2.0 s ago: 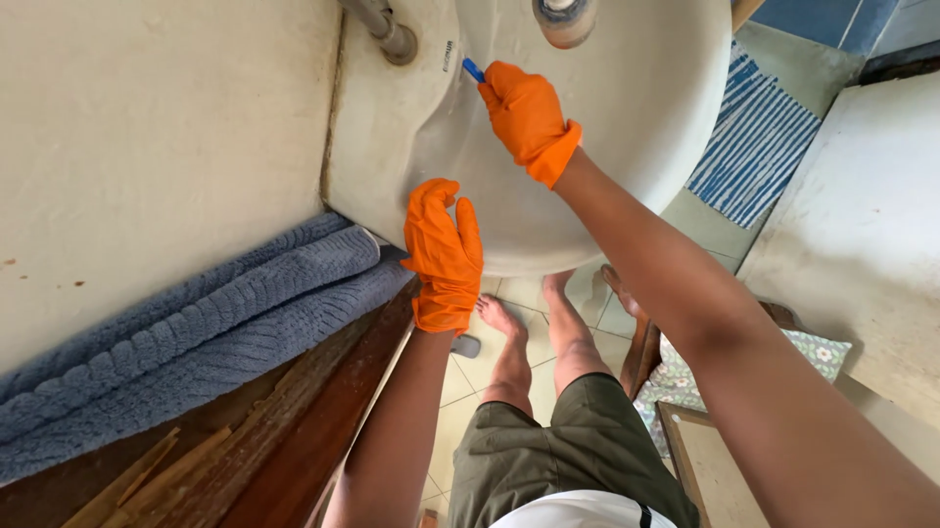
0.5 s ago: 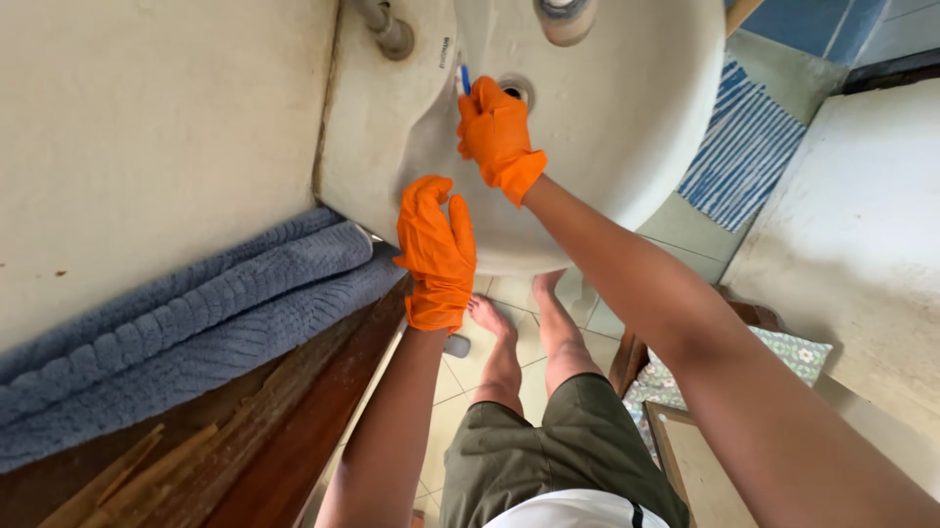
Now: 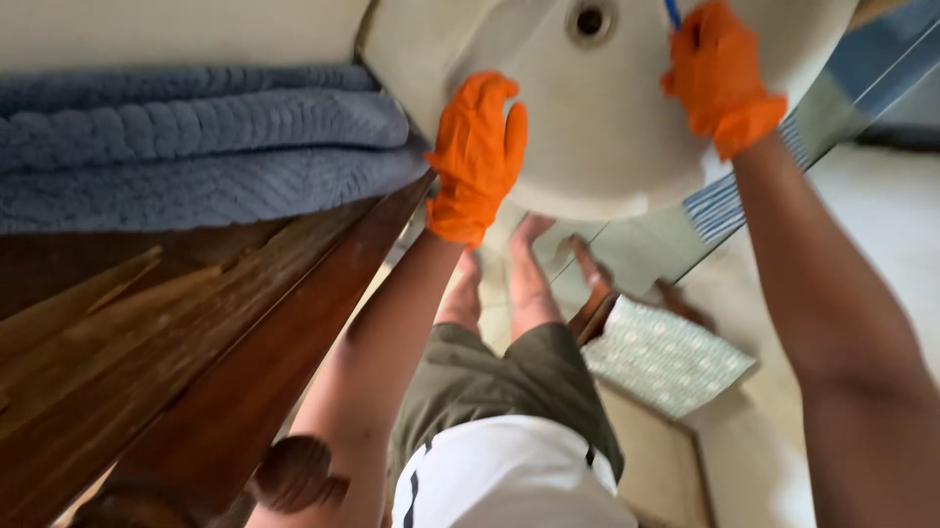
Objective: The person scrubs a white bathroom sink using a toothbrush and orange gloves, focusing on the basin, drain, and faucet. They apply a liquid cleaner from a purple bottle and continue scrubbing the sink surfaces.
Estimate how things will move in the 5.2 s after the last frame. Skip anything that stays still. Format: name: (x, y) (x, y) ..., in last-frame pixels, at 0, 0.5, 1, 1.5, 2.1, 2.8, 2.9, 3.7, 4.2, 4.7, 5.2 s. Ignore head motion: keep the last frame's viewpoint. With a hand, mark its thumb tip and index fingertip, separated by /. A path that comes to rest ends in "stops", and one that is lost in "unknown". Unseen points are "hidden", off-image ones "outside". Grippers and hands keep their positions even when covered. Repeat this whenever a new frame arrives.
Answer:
blue and white toothbrush: (674, 16) (631, 29) (601, 88) (581, 94) (540, 133) (535, 119) (541, 120) (582, 88) (597, 142) (609, 158) (582, 133)
left hand: (514, 102)/(509, 86) (516, 115)/(512, 111) (529, 115)/(524, 111) (516, 119)/(511, 103) (477, 116)/(466, 96) (473, 106)/(473, 98) (474, 106)/(473, 98) (476, 108)/(475, 99) (479, 106)/(478, 98) stops
right hand: (682, 41)/(678, 32) (653, 45)/(627, 17) (610, 94)/(600, 84) (588, 119)/(575, 107) (550, 139)/(535, 131) (534, 125)/(541, 124) (541, 119)/(555, 121) (590, 105)/(571, 94) (615, 150)/(606, 142) (634, 167)/(615, 154) (600, 149)/(578, 132)

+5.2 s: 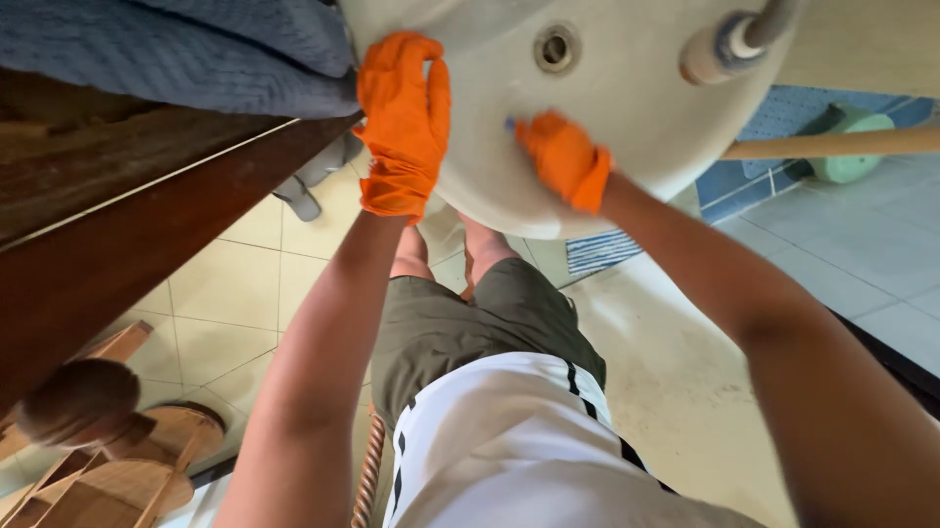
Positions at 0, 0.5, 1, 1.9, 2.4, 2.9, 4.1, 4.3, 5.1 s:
blue and white toothbrush: (514, 128) (555, 19) (561, 61) (546, 65) (578, 54) (571, 61) (543, 49) (540, 62) (541, 81)
left hand: (437, 62)/(438, 52) (431, 60)/(434, 53) (437, 62)/(439, 54) (439, 67)/(440, 61) (442, 62)/(444, 58) (436, 70)/(437, 64) (440, 76)/(443, 70) (440, 74)/(441, 68) (442, 84)/(443, 79)
right hand: (529, 146)/(511, 126) (558, 57)/(549, 30) (575, 95)/(568, 67) (553, 79)/(560, 83) (594, 88)/(581, 69) (590, 93)/(573, 66) (548, 63)/(541, 67) (545, 72)/(539, 63) (549, 98)/(538, 93)

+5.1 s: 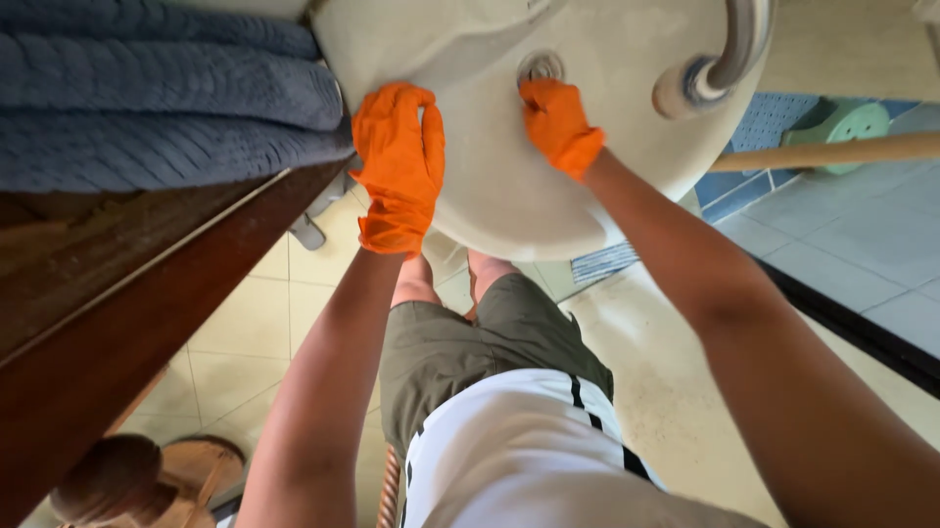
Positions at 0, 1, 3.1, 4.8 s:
blue and white toothbrush: (526, 85) (558, 77) outside (359, 41)
left hand: (427, 107)/(428, 102) (424, 107)/(425, 99) (421, 102)/(430, 90) (371, 206)/(390, 193)
right hand: (536, 101)/(524, 97) (586, 97)/(558, 81) outside/(562, 25) (382, 19)/(422, 37)

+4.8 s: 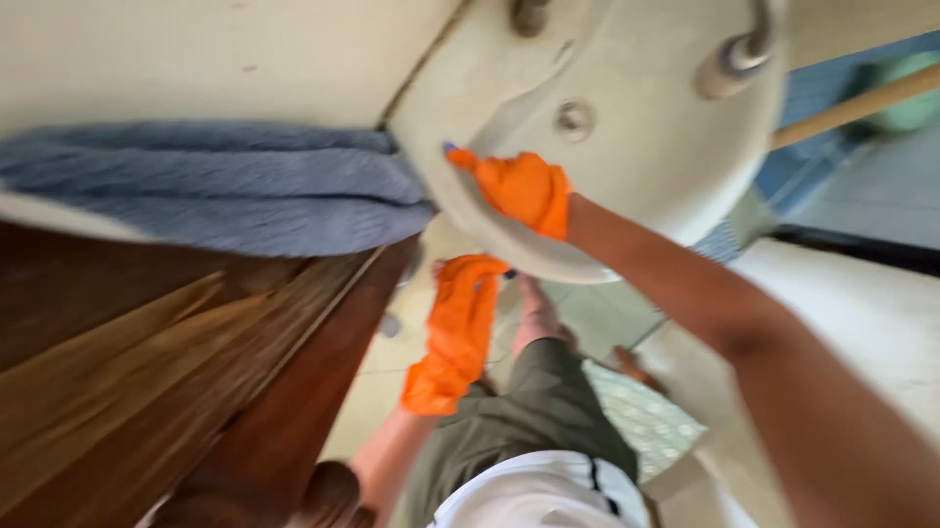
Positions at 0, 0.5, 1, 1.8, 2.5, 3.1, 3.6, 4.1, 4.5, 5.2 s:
blue and white toothbrush: (452, 151) (480, 70) (504, 71) (523, 41) (538, 21) (634, 16) outside (647, 8) (590, 61) (568, 46)
left hand: (488, 279)/(500, 268) (477, 280)/(487, 267) (475, 267)/(493, 259) (490, 236)/(502, 228) (432, 260)/(497, 206) (555, 240)/(539, 217) (557, 191)/(547, 200) (556, 199)/(544, 206) (547, 199)/(537, 209) (541, 199)/(536, 206)
right hand: (475, 137)/(497, 142) (510, 134)/(480, 102) (503, 139)/(493, 108) (551, 98)/(531, 65) (551, 80)/(539, 26) (640, 25)/(622, 8) outside (627, 15)/(641, 30) (602, 59)/(595, 61) (587, 60)/(591, 75)

